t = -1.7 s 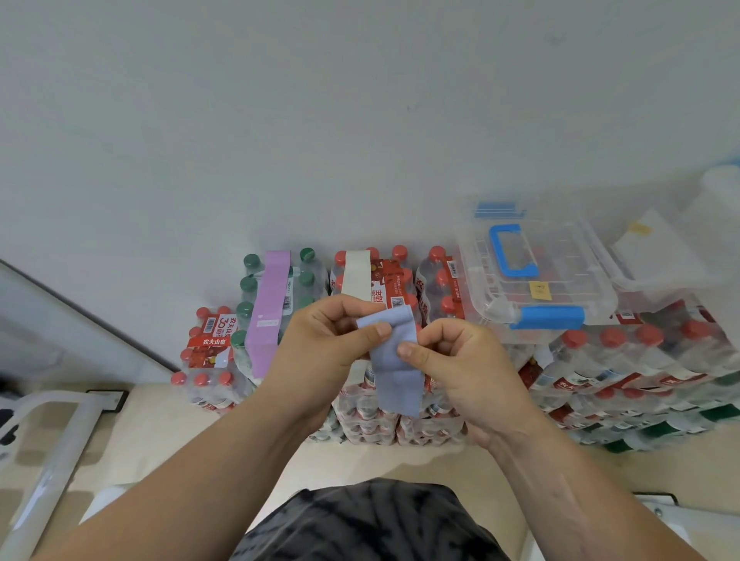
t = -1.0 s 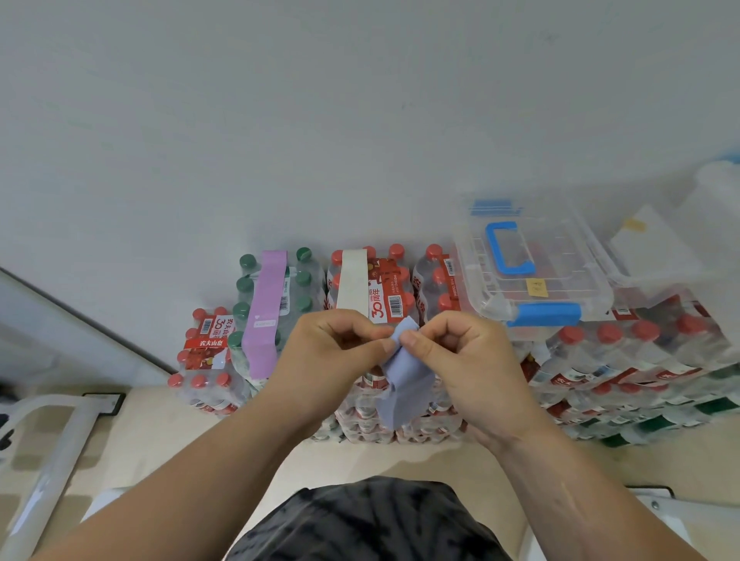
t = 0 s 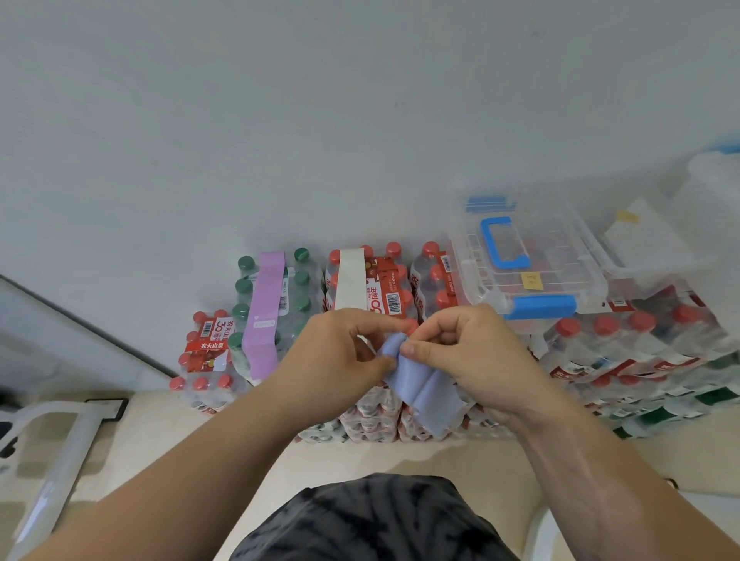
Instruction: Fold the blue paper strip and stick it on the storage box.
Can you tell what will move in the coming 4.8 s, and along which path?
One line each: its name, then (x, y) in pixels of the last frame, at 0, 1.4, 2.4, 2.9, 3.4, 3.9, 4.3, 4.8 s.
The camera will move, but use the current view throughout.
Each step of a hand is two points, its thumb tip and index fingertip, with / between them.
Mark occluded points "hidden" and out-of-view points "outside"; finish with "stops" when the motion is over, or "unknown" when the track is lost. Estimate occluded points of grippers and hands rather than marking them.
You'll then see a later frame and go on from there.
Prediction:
light blue strip: (422, 384) (435, 357) (434, 378) (442, 380) (440, 374) (433, 357) (436, 356) (420, 352)
left hand: (395, 356)/(417, 326) (418, 334)/(428, 316) (398, 338)/(420, 323) (410, 333)/(427, 314) (413, 337)/(428, 304) (416, 329)/(424, 308) (422, 324)/(433, 301) (421, 321)/(425, 299)
right hand: (400, 346)/(405, 350) (425, 311)/(427, 313) (413, 360)/(423, 318) (414, 350)/(425, 323) (415, 326)/(427, 328) (426, 309)/(434, 321) (435, 301)/(437, 315) (434, 305)/(437, 313)

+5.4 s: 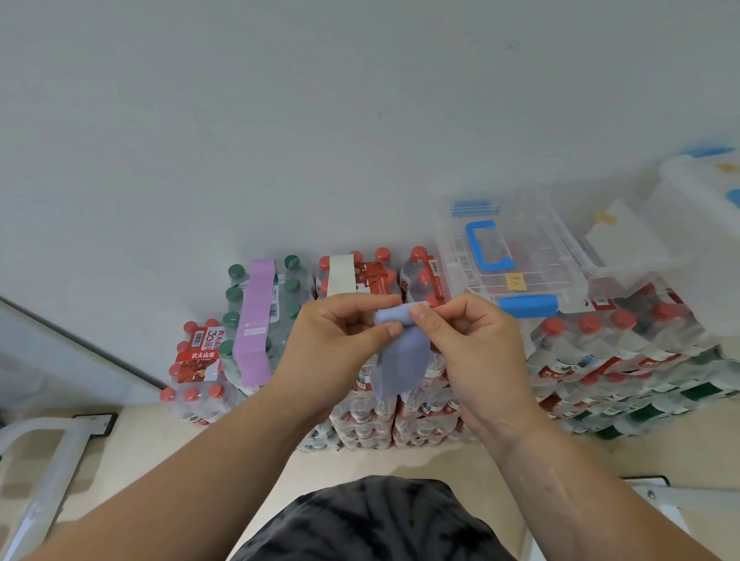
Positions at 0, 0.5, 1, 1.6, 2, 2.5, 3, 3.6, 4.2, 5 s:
light blue strip: (404, 347) (399, 343) (398, 335) (402, 343) (399, 343) (394, 338) (398, 330) (371, 293) (382, 258) (736, 299)
left hand: (397, 323)/(402, 296) (397, 313)/(399, 296) (396, 309)/(398, 289) (399, 313)/(399, 297) (398, 312)/(397, 294) (392, 311)/(395, 297) (398, 314)/(398, 301) (375, 302)/(375, 287) (384, 262)/(401, 252) outside
right hand: (416, 304)/(420, 317) (420, 302)/(419, 307) (414, 307)/(420, 306) (423, 301)/(423, 310) (414, 308)/(422, 315) (411, 312)/(417, 318) (414, 317)/(416, 321) (386, 299)/(394, 299) (392, 262)/(403, 256) outside

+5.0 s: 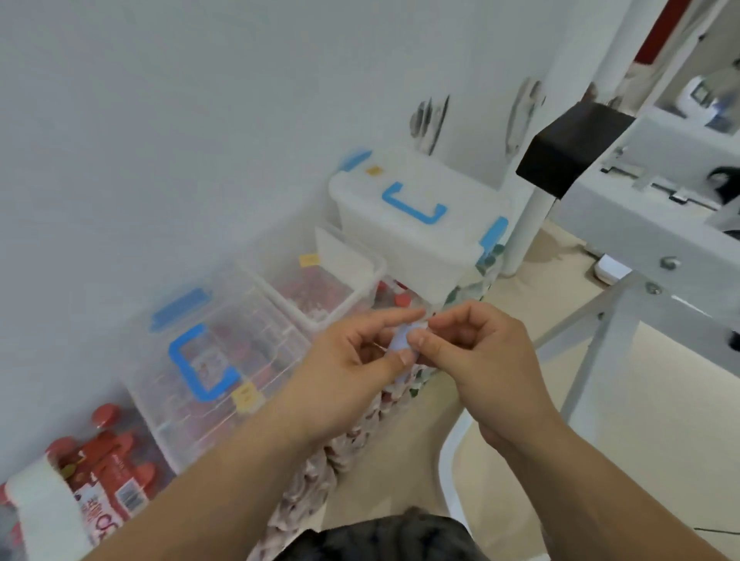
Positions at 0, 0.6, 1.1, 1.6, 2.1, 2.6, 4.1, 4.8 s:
light blue strip: (404, 339) (452, 240) (459, 205) (457, 208) (458, 197) (375, 177) (423, 168) (485, 254)
left hand: (410, 348)/(421, 310) (456, 235)/(470, 209) (462, 210)/(478, 185) (459, 214)/(473, 188) (459, 202)/(474, 172) (378, 179)/(389, 154) (420, 171)/(439, 145) (480, 304)/(491, 271)
right hand: (411, 334)/(429, 333) (460, 224)/(473, 231) (478, 217)/(496, 220) (485, 238)/(496, 232) (500, 214)/(504, 210) (399, 235)/(406, 197) (517, 235)/(519, 239) (503, 285)/(503, 280)

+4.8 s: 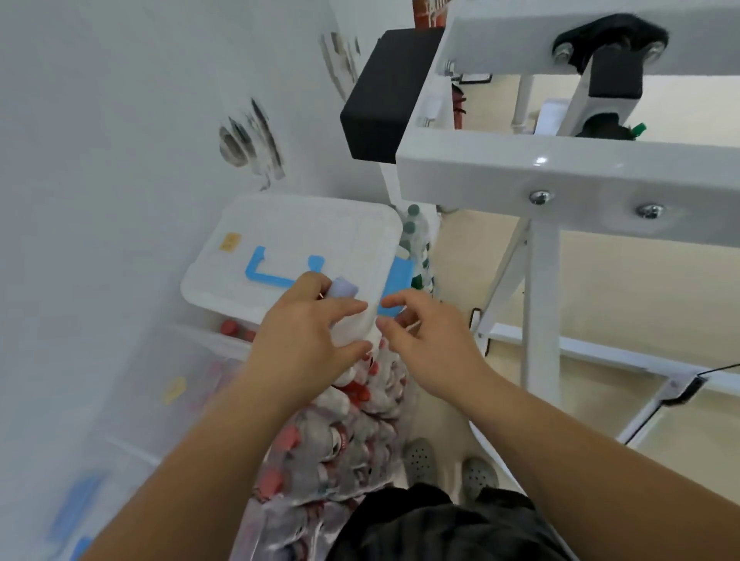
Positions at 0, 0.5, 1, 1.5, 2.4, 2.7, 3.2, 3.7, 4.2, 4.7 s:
light blue strip: (341, 290) (322, 283) (297, 271) (261, 291) (115, 481) (115, 480) (125, 383) (194, 277) (249, 296) (252, 318)
white box lid with blue handle: (295, 260) (291, 253) (271, 253) (258, 253) (128, 480) (139, 477) stops
left hand: (363, 349)/(357, 305) (343, 337)/(341, 293) (319, 326)/(320, 286) (310, 349)/(289, 299) (191, 519)/(164, 474) (160, 492)/(151, 465) (133, 389)/(119, 386) (216, 284)/(172, 284) (222, 310)/(198, 297) (224, 313)/(196, 297)
right hand: (377, 315)/(377, 306) (368, 307)/(365, 300) (368, 275)/(374, 260) (317, 265)/(329, 246) (209, 394)/(193, 394) (201, 398)/(208, 373) (147, 363)/(151, 371) (192, 277)/(211, 277) (241, 300)/(262, 297) (245, 325)/(257, 313)

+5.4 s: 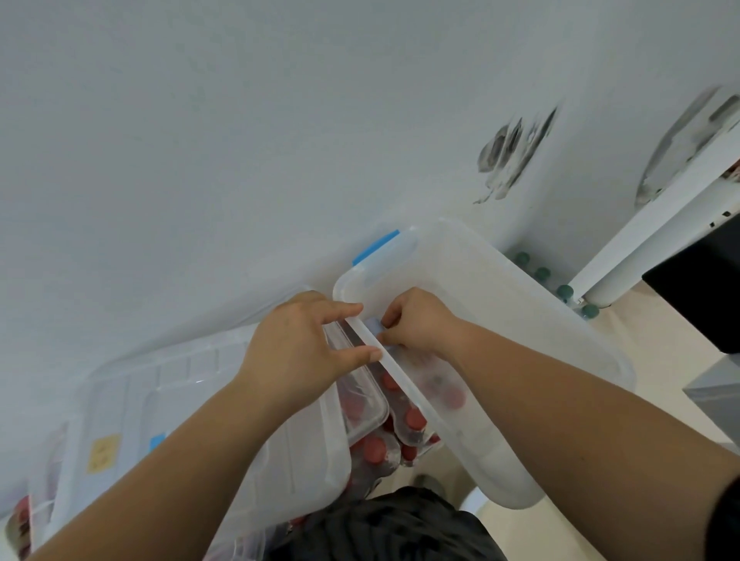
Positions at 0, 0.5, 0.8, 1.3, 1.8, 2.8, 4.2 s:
white box lid with blue handle: (202, 437) (202, 437) (202, 437) (219, 429) (219, 432) (467, 348) (453, 338)
left hand: (384, 350)/(361, 301) (379, 348)/(361, 299) (352, 340)/(336, 293) (230, 467)/(209, 372) (190, 492)/(210, 374) (416, 387)/(413, 282) (467, 421)/(478, 312)
right hand: (378, 339)/(386, 333) (388, 323)/(396, 325) (369, 260)/(377, 276) (296, 388)/(329, 341) (348, 384)/(366, 350) (584, 414)/(612, 407) (517, 417)/(567, 401)

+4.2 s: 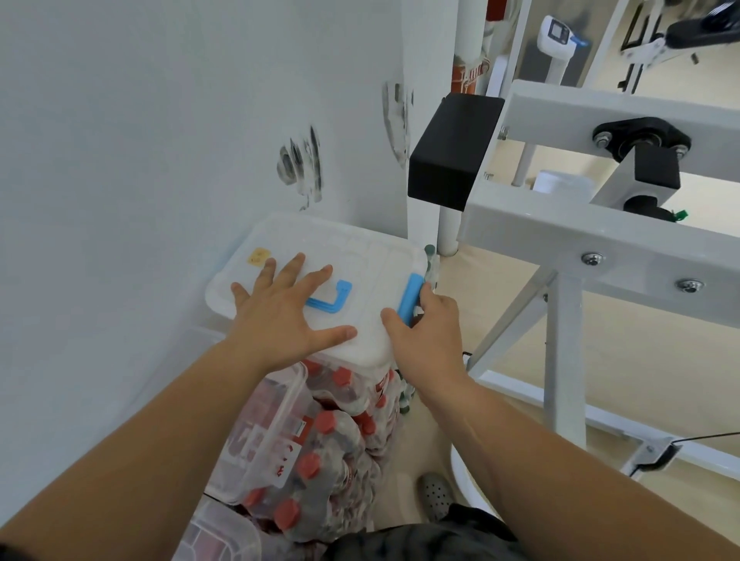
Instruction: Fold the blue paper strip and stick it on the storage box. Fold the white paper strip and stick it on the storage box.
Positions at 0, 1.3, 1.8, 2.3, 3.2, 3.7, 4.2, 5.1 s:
white box lid with blue handle: (318, 287) (330, 276) (330, 276) (330, 276) hidden hidden hidden hidden
left hand: (352, 328)/(327, 263) (265, 264)/(237, 261) (249, 260)/(247, 250) (199, 317)/(182, 293) outside outside outside outside
right hand: (381, 306)/(408, 284) (290, 316)/(284, 282) (272, 324)/(285, 276) (221, 311)/(232, 264) outside outside outside outside

